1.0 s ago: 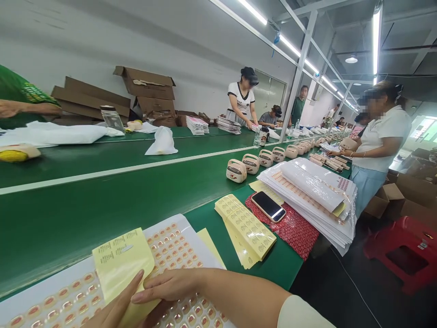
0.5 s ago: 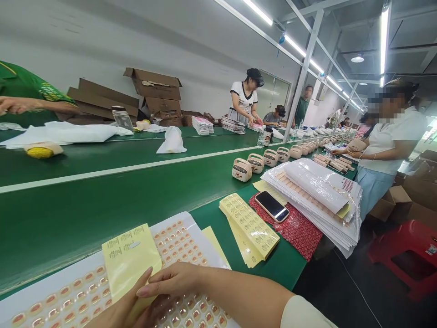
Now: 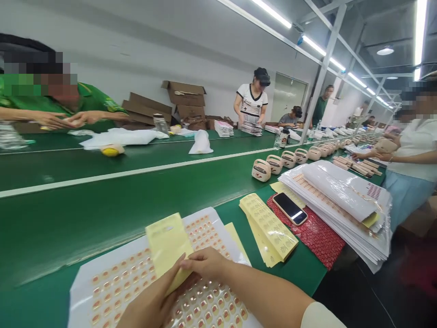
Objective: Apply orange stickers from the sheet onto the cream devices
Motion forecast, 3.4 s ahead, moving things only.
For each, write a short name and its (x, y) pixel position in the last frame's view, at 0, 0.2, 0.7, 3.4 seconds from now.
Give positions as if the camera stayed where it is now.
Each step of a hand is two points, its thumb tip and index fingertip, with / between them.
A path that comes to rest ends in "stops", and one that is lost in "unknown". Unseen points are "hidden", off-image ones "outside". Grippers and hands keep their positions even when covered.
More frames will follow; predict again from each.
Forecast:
yellow label sheet: (169, 248) (173, 246) (167, 245) (149, 252)
right hand: (175, 269)/(191, 274) (181, 265)/(192, 269) (181, 262)/(189, 263) (178, 260)/(186, 269)

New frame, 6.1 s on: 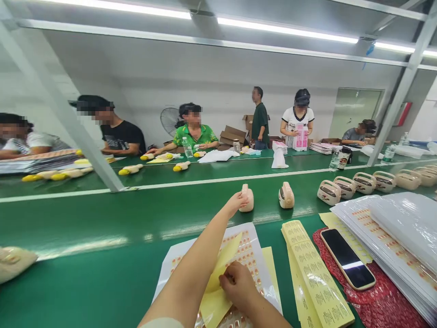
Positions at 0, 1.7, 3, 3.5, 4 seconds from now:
yellow label sheet: (220, 278) (208, 282) (213, 275) stops
cream device with handle: hidden outside (194, 203) stops
left hand: (248, 197)/(247, 194) outside (95, 232)/(92, 232) unknown

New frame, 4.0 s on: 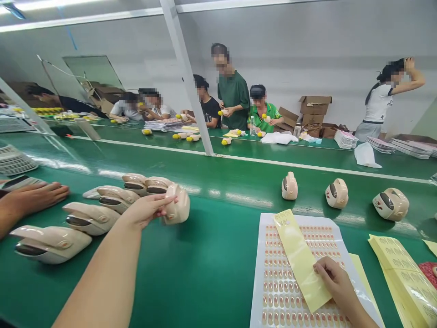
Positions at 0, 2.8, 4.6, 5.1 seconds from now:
yellow label sheet: (302, 259) (300, 256) (293, 241) (307, 249)
cream device with handle: (157, 186) (230, 178) hidden hidden
right hand: (315, 265)/(316, 277) (316, 264)/(315, 271) (302, 275)/(302, 256) (311, 277)/(302, 266)

